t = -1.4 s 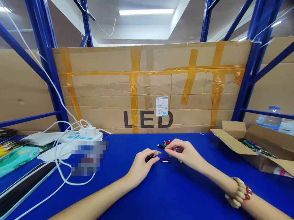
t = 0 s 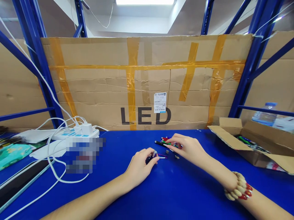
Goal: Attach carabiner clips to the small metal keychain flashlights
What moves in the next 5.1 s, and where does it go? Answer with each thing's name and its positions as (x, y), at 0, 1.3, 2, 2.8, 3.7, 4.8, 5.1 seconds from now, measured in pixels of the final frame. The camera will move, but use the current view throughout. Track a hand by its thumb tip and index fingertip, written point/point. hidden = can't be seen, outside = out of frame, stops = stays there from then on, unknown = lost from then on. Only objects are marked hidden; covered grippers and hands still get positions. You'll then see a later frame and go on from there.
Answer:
right hand: (168, 145)/(167, 145) (158, 157)/(156, 157) (159, 150)/(159, 151) (178, 159)/(175, 156) (161, 153)/(158, 153) (167, 149)/(166, 148) (168, 151)/(167, 152)

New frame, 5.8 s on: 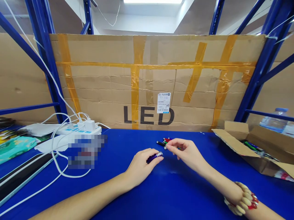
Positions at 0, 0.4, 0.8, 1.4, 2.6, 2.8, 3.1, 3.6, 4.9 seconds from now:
purple metal keychain flashlight: (154, 156) (154, 156) (155, 155) (158, 156) (159, 162) stops
small flashlight end cap: (165, 147) (164, 152) (165, 152) (165, 155) (166, 161) (165, 162) (164, 160) hidden (163, 160)
left hand: (162, 157)/(163, 158) (161, 156)/(163, 158) (159, 155)/(161, 158) (160, 156)/(162, 157) (162, 163)/(166, 165) (161, 165)/(164, 166) (160, 162)/(164, 162) (161, 161)/(167, 159) (161, 161)/(166, 163)
right hand: (166, 145)/(165, 148) (164, 150)/(163, 152) (164, 149)/(165, 152) (164, 154)/(166, 158) (163, 161)/(169, 166) (162, 163)/(167, 167) (161, 161)/(168, 168) (159, 158)/(168, 165) (165, 159)/(165, 159)

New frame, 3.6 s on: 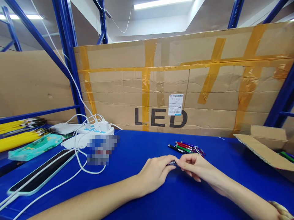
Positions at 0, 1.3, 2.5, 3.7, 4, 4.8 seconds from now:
purple metal keychain flashlight: (171, 163) (173, 165) (172, 169) (170, 163) (171, 165) (169, 162)
left hand: (174, 166)/(180, 164) (174, 166)/(179, 168) (173, 170)/(177, 174) (176, 165)/(180, 167) (175, 167)/(180, 166) (172, 164)/(176, 165)
right hand: (172, 162)/(182, 171) (178, 163)/(178, 164) (175, 168)/(178, 171) (175, 165)/(178, 168) (173, 164)/(180, 174) (175, 164)/(179, 165)

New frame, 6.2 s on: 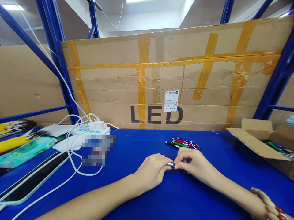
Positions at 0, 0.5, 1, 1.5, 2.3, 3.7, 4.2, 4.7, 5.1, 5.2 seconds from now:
purple metal keychain flashlight: (168, 164) (167, 161) (167, 161) (163, 157) (166, 163) (165, 160) (166, 158) (169, 168) (170, 172) (170, 172)
small flashlight end cap: (174, 165) (172, 161) (173, 162) (170, 157) (173, 164) (171, 160) (172, 158) (175, 168) (174, 172) (174, 171)
left hand: (170, 166)/(174, 168) (170, 162)/(175, 164) (170, 163)/(175, 162) (167, 158)/(171, 160) (170, 165)/(172, 167) (170, 162)/(173, 162) (169, 159)/(173, 160) (172, 170)/(173, 177) (171, 174)/(172, 181) (171, 174)/(171, 181)
right hand: (171, 164)/(174, 166) (171, 160)/(175, 166) (170, 158)/(181, 169) (171, 157)/(173, 158) (177, 160)/(176, 165) (169, 160)/(174, 165) (172, 159)/(173, 158) (174, 167)/(177, 171) (175, 168)/(179, 179) (174, 167)/(179, 181)

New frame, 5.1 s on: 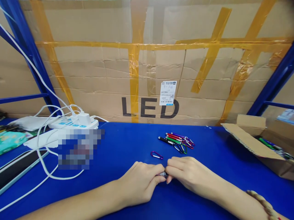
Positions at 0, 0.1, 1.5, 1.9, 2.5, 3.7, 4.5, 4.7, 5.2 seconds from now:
purple metal keychain flashlight: (161, 174) (161, 175) (161, 171) (159, 166) (157, 161) (144, 143) (146, 153) (146, 153) (148, 155)
purple carabiner clip: (157, 155) (157, 155) (157, 155) (157, 155) (157, 155) (158, 162) (163, 163) (160, 160) (159, 158)
small flashlight end cap: (166, 175) (165, 174) (165, 171) (164, 165) (164, 161) hidden hidden hidden hidden
left hand: (162, 176)/(163, 184) (162, 176)/(161, 184) (158, 172)/(163, 173) (158, 167)/(164, 169) (160, 162)/(164, 165) (150, 141)/(151, 146) (158, 153)/(151, 154) (157, 152)/(152, 155) (156, 153)/(153, 158)
right hand: (167, 172)/(171, 182) (166, 170)/(170, 184) (162, 162)/(172, 185) (164, 156)/(169, 178) (165, 150)/(170, 174) (162, 164)/(160, 165) (163, 164)/(161, 166) (162, 165)/(160, 165) (163, 162)/(155, 156)

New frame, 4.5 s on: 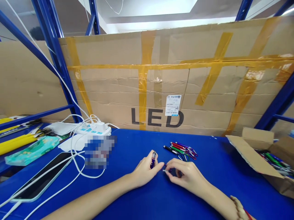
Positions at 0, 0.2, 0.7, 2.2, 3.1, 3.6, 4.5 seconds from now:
purple metal keychain flashlight: (153, 161) (153, 161) (155, 163) (162, 167) (157, 162) (159, 166) (167, 156)
purple carabiner clip: (167, 171) (165, 168) (164, 167) (169, 159) (165, 159) (173, 171) (179, 163)
left hand: (164, 162)/(158, 162) (163, 161)/(158, 164) (162, 162)/(159, 166) (166, 169)/(164, 174) (161, 161)/(163, 166) (162, 166)/(163, 166) (157, 165)/(160, 162)
right hand: (168, 172)/(166, 173) (167, 172)/(165, 172) (167, 171)/(161, 164) (172, 163)/(167, 160) (168, 165)/(161, 155) (165, 169)/(160, 168) (175, 161)/(172, 158)

